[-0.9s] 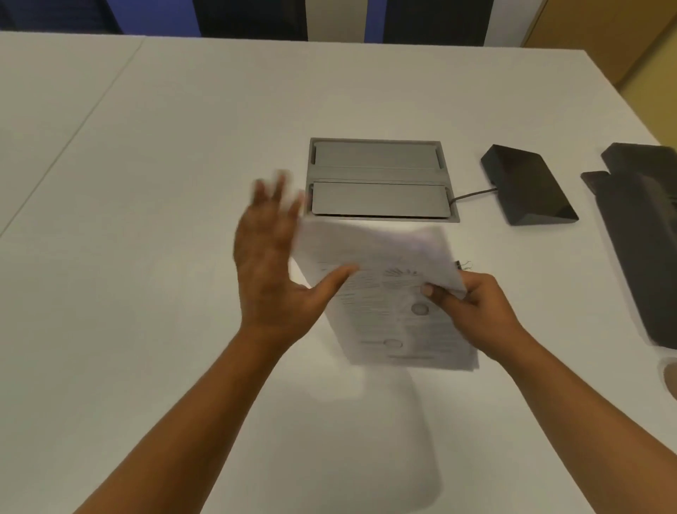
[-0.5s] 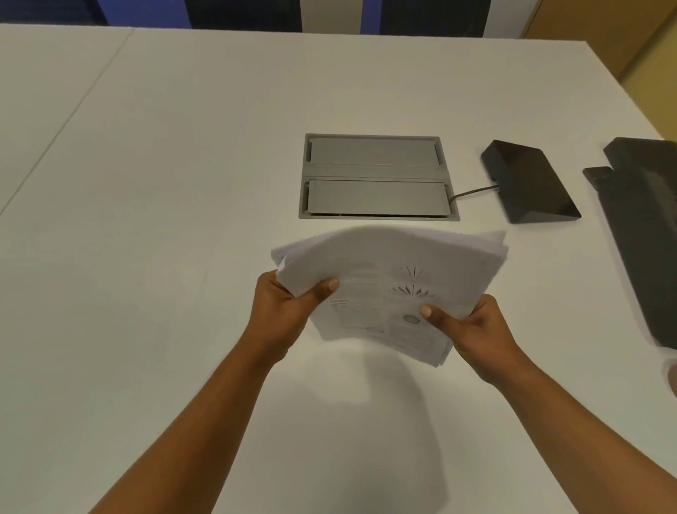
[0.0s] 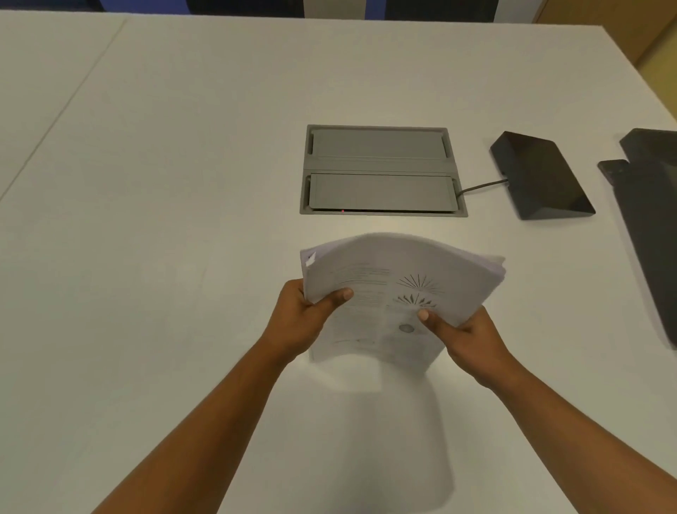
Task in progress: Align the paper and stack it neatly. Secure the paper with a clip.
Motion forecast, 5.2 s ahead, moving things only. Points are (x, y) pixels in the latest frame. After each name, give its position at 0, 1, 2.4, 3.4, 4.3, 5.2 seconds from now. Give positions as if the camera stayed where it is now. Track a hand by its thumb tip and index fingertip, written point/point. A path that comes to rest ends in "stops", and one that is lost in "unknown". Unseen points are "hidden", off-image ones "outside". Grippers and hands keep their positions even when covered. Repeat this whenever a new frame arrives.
stack of printed papers: (389, 299) (372, 350) (370, 350) (374, 346) (368, 290) (368, 288)
black binder clip: hidden (459, 268) (351, 266) (328, 268) (332, 222) (337, 221)
left hand: (351, 287)/(353, 271) (335, 274)/(342, 266) (334, 275)/(339, 264) (317, 276)/(320, 273) (322, 293)/(316, 282) (331, 299)/(312, 274)
right hand: (421, 309)/(416, 290) (465, 265)/(470, 267) (358, 261)/(349, 253) (407, 303)/(404, 310) (410, 278)/(412, 275) (406, 294)/(423, 280)

